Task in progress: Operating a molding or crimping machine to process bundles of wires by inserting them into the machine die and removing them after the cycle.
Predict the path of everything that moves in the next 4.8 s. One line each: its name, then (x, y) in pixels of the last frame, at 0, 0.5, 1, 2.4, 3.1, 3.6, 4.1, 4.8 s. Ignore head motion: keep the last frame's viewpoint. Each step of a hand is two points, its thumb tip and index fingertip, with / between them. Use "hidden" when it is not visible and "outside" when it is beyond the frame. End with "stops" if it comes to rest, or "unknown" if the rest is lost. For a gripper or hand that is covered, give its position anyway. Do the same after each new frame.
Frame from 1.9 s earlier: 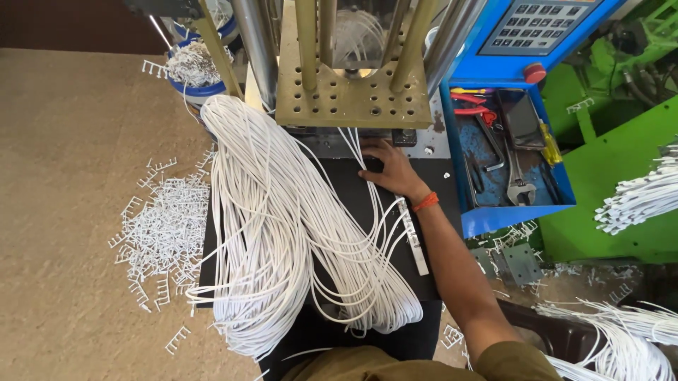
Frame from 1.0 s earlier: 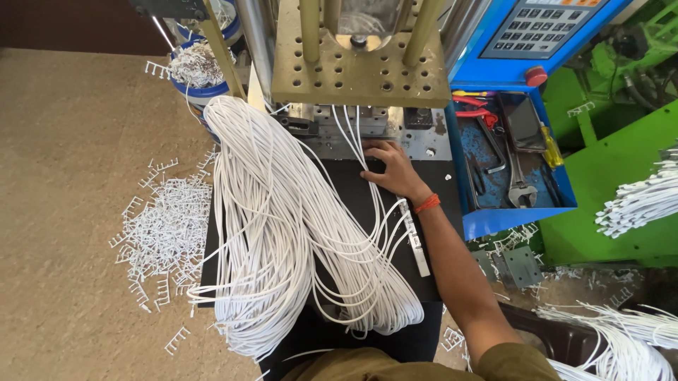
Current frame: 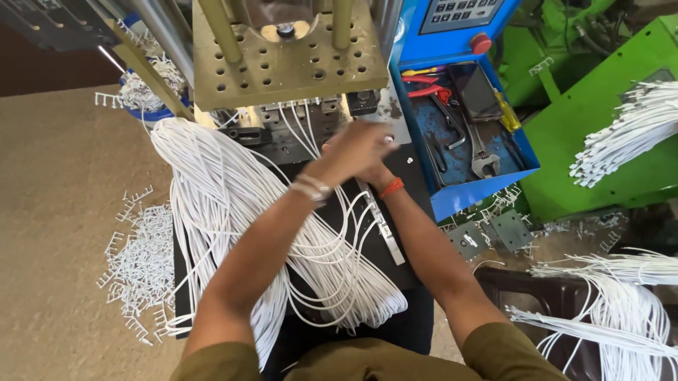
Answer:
slotted metal jig bar: (382, 223) (382, 223) (382, 223) (378, 198) hidden hidden hidden hidden
small bunch of white cables: (358, 225) (358, 225) (358, 225) (354, 234) (320, 155) (309, 160) (318, 157) (310, 158)
left hand: (389, 145)/(391, 138) (317, 135)/(319, 141) (313, 131)/(323, 138) (342, 258)/(342, 233) (317, 139)/(326, 154) (284, 114)/(272, 117) (291, 114)/(283, 101) (299, 112)/(291, 95)
right hand: (327, 148)/(328, 142) (333, 107)/(333, 97) (328, 80)/(329, 60) (393, 220)/(400, 207) (340, 84)/(339, 68) (311, 95)/(312, 75) (305, 92)/(303, 72) (388, 149)/(390, 136)

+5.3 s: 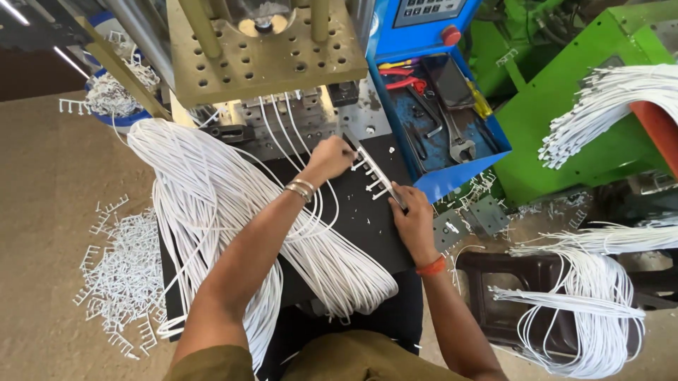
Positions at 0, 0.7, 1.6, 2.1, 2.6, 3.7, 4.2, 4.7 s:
slotted metal jig bar: (376, 171) hidden (370, 170) (369, 169) (358, 170) (350, 173) (358, 176) (358, 176)
white comb-shaped plastic runner: (372, 175) (423, 196) hidden hidden hidden hidden hidden hidden
small bunch of white cables: hidden hidden hidden hidden hidden hidden (324, 300) (406, 276)
left hand: (355, 156)/(353, 156) (431, 182)/(419, 178) (258, 74)/(258, 69) (263, 72)/(264, 68) (279, 109)/(285, 103) (310, 289)/(309, 290) (328, 299)/(345, 317) (398, 288)/(385, 268)
right hand: (391, 199)/(394, 183) (390, 203)/(395, 195) (387, 200)/(391, 183) (387, 199)/(390, 181) (385, 196)/(384, 182) (378, 200)/(378, 193) (357, 305)/(342, 273) (402, 287)/(405, 277)

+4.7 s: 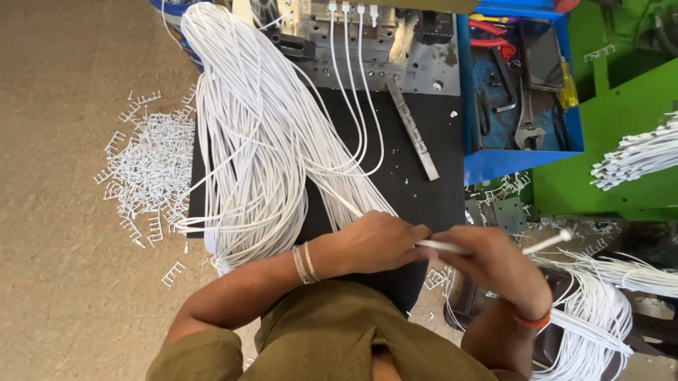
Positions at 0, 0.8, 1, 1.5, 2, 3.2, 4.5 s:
slotted metal jig bar: (412, 129) (412, 129) (412, 129) (412, 129) (415, 137) (418, 143) (406, 119)
small bunch of white cables: (440, 246) (453, 221) (463, 227) (453, 225) (431, 218) (426, 217) (433, 215)
left hand: (429, 254)/(419, 232) (395, 257)/(379, 260) (404, 261)/(393, 255) (439, 184)/(432, 182) (398, 101)/(401, 106) (437, 89)/(433, 93) (471, 165)/(476, 161)
right hand: (432, 254)/(438, 246) (504, 194)/(473, 186) (515, 191)/(502, 188) (494, 184)/(473, 176) (449, 180)/(425, 173) (437, 190)/(410, 187) (444, 182)/(428, 170)

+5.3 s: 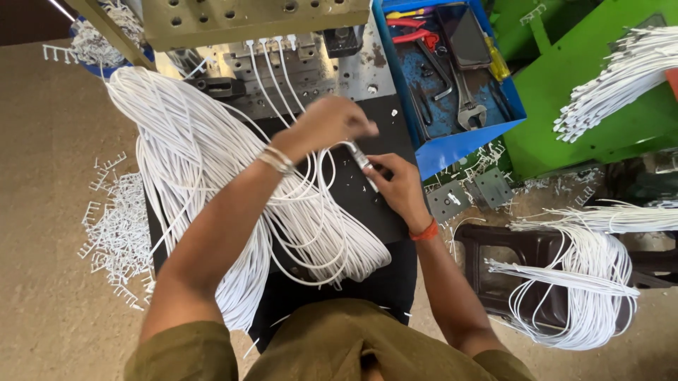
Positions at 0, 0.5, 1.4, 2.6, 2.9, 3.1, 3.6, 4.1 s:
slotted metal jig bar: (360, 159) (347, 149) stops
small bunch of white cables: (321, 175) (325, 160) stops
left hand: (367, 137)/(362, 135) (249, 40)/(244, 34) (252, 28)/(270, 20) (216, 306)/(241, 299) (289, 283)/(286, 269) (276, 278)/(271, 264) (269, 278)/(259, 264) (297, 294)/(295, 279)
right hand: (366, 170)/(368, 155) (335, 87)/(337, 91) (340, 87)/(345, 90) (366, 118)/(358, 106) (388, 207)/(384, 186) (385, 251)/(381, 212) (397, 244)/(381, 209) (400, 248)/(388, 201)

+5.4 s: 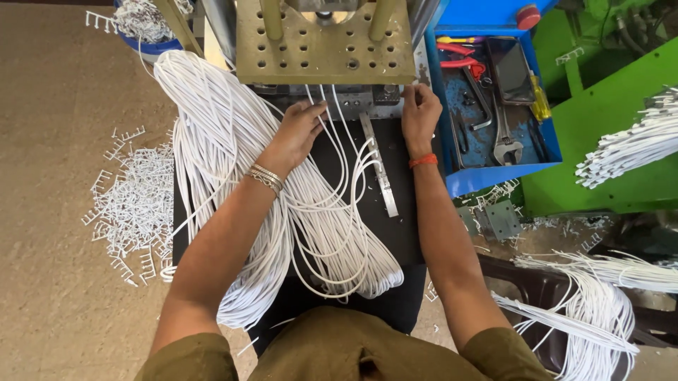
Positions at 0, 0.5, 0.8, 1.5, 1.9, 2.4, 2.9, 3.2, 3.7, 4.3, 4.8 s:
left hand: (323, 104)/(325, 105) (333, 111)/(339, 110) (319, 103)/(332, 107) (326, 104)/(339, 112) stops

